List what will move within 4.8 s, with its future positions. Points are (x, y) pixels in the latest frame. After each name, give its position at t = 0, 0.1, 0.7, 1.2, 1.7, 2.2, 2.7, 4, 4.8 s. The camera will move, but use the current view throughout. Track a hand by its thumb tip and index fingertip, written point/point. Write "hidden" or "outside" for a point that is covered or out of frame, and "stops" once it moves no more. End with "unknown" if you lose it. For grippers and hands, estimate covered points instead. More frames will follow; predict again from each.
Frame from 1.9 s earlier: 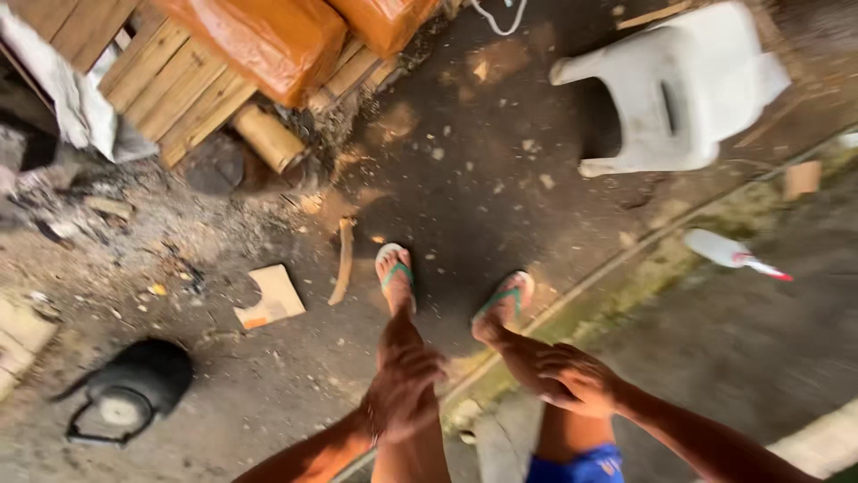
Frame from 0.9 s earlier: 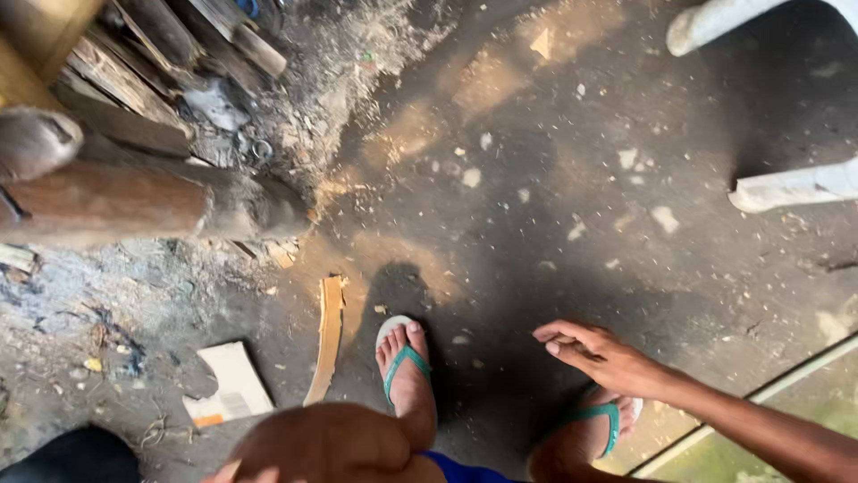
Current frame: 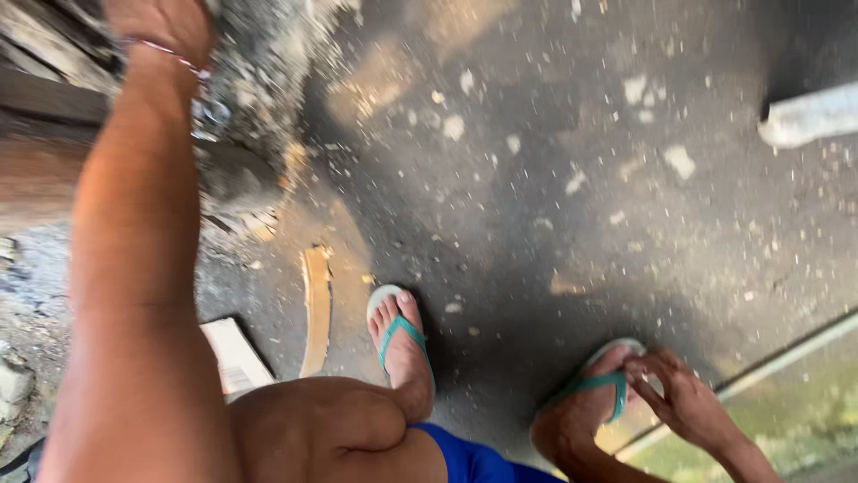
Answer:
long narrow bamboo slat: hidden hidden hidden (167, 3) (207, 25) (295, 131) (343, 177) (387, 184) (394, 154)
thin brown bamboo slat: hidden hidden hidden hidden hidden (285, 87) (324, 130) (369, 112) (369, 112)
dark bamboo slat: hidden hidden hidden hidden hidden (238, 27) (287, 76) (322, 109) (322, 109)
right hand: (632, 377)/(629, 362) (632, 367)/(630, 356) (631, 344)/(634, 347) (621, 333)/(638, 344) (620, 331)/(631, 343) (623, 332)/(637, 343) (573, 316)/(545, 304) (556, 323)/(553, 309) (588, 275)/(602, 227)

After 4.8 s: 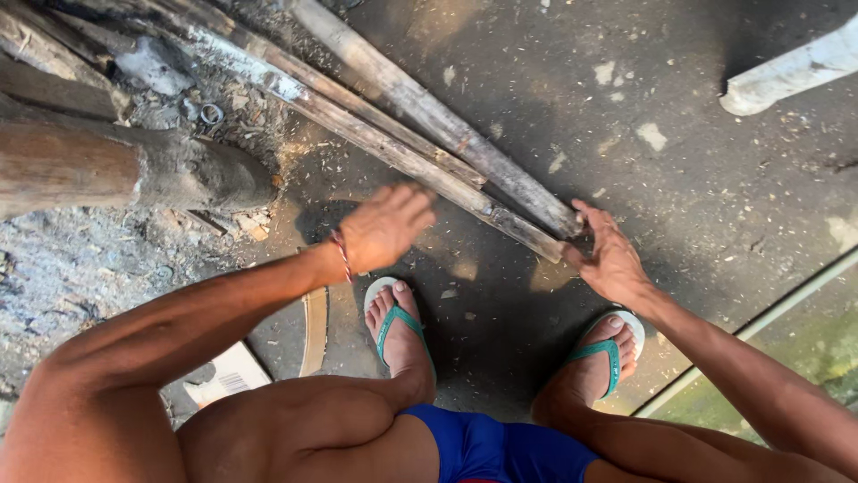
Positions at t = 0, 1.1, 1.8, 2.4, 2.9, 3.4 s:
wide weathered bamboo slat: (432, 114) (545, 151) stops
long narrow bamboo slat: (375, 141) (225, 34) (236, 37) (128, 22) (128, 22) hidden
thin brown bamboo slat: (342, 97) (342, 97) (342, 97) (342, 103) (248, 61) (254, 71)
left hand: (402, 235)/(425, 216) (196, 27)/outside (342, 83)/(371, 65) (376, 114)/(402, 78) (290, 100)/(291, 99) (248, 29)/(252, 28)
right hand: (567, 249)/(576, 203) (687, 223)/(680, 220) (681, 224)/(671, 220) (696, 224)/(687, 219) (692, 231)/(681, 230) (689, 234)/(680, 232)

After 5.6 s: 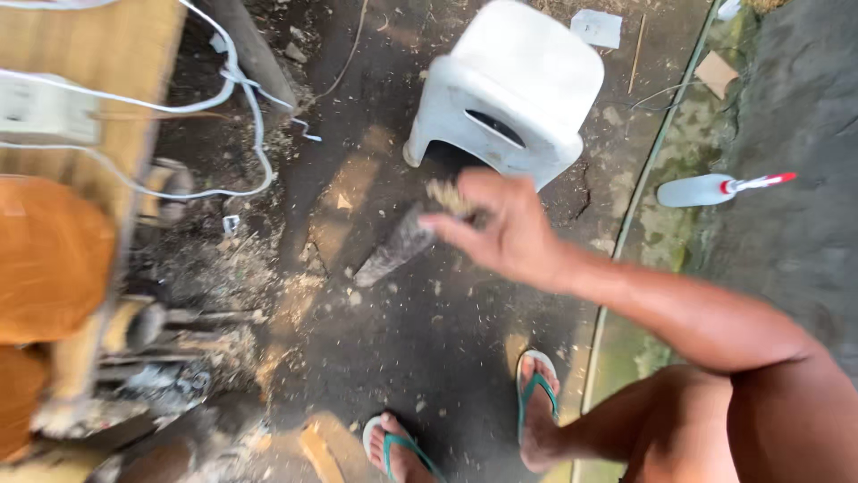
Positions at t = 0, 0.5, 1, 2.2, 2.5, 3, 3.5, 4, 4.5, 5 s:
wide weathered bamboo slat: (409, 237) (311, 373) outside outside outside outside hidden outside outside outside
left hand: outside/(337, 476) outside outside outside outside outside unknown
right hand: (426, 226)/(455, 226) (331, 444)/(348, 424) outside outside outside outside outside outside outside unknown

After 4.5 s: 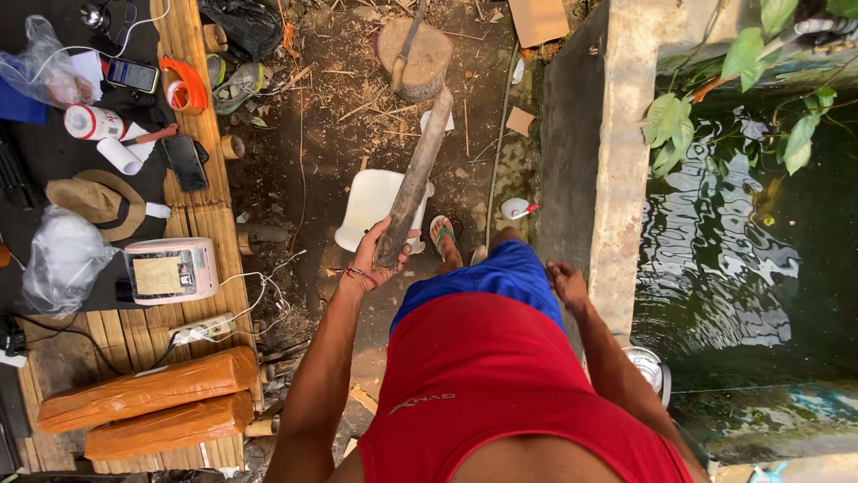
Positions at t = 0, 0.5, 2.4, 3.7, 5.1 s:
wide weathered bamboo slat: (418, 172) (409, 108) (463, 18) (481, 40) (444, 37)
machete with wooden handle: (409, 40) (409, 40) (409, 40) (407, 48) (390, 24)
left hand: (388, 216)/(419, 234) (412, 177)/(402, 199) (317, 88)/(320, 76) (398, 85)/(386, 61) (375, 96)/(371, 82)
right hand: (538, 252)/(533, 253) (436, 150)/(410, 120) (487, 5)/(492, 9) (531, 36)/(522, 25) (445, 33)/(438, 25)

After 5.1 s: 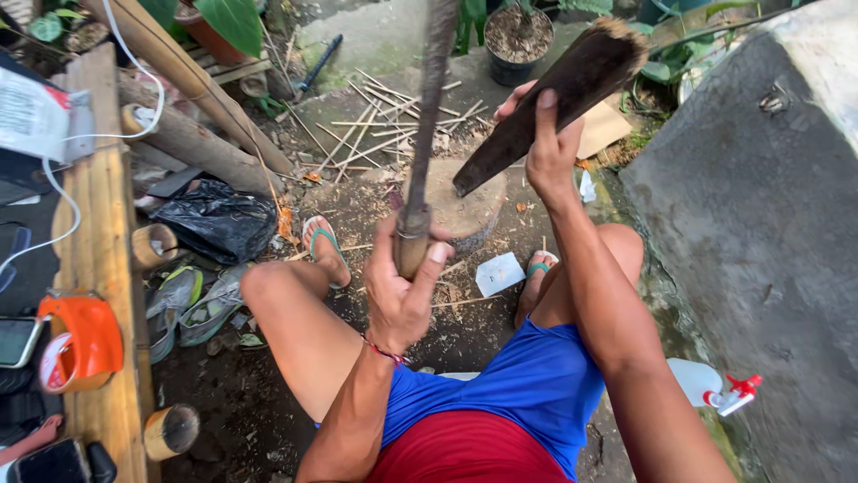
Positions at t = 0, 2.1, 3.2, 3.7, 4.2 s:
wide weathered bamboo slat: (543, 107) hidden (471, 128) (567, 155) (622, 171)
machete with wooden handle: (426, 127) (465, 109) (454, 203) (441, 242) (448, 228)
left hand: (437, 246)/(422, 221) (450, 177)/(440, 176) (446, 250)/(442, 256) (431, 282)/(418, 279) (443, 272)/(434, 281)

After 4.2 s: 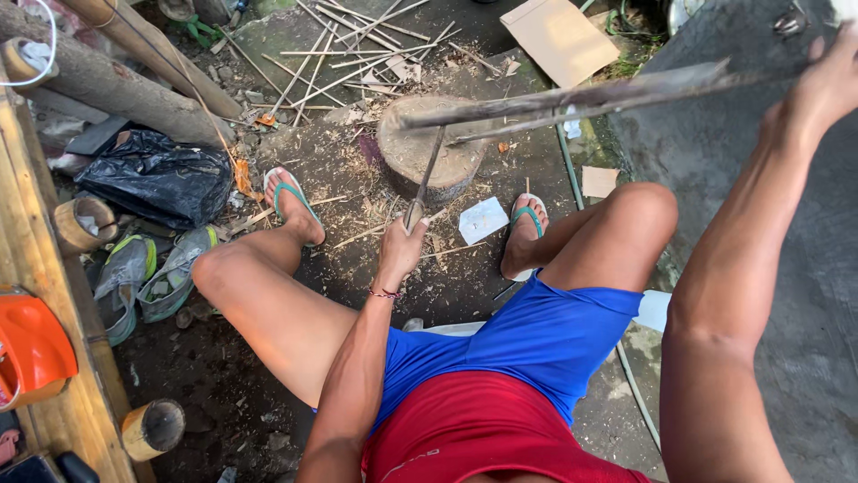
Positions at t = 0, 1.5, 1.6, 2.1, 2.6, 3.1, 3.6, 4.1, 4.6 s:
wide weathered bamboo slat: (617, 98) (574, 143) (568, 154) (531, 169) (496, 175) (494, 172) (506, 176) (493, 181) (505, 174)
machete with wooden handle: (428, 172) (435, 168) (437, 168) (431, 177) (420, 179) (413, 163) (309, 74) (413, 170) (411, 167)
split dark bamboo strip: (536, 102) (525, 119) stops
left hand: (426, 220)/(416, 231) (437, 219)/(427, 223) (438, 219)/(429, 224) (432, 222)/(418, 220) (419, 221)/(407, 222) (416, 214)/(406, 223) (391, 158)/(382, 152) (408, 228)/(395, 236) (415, 220)/(405, 232)
right hand: outside (742, 135)/(707, 126) (729, 137)/(707, 140) (512, 163)/(521, 131) (499, 178)/(503, 168) (473, 169)/(496, 181) (473, 170)/(495, 185) (467, 176)/(488, 187) (473, 168)/(496, 180)

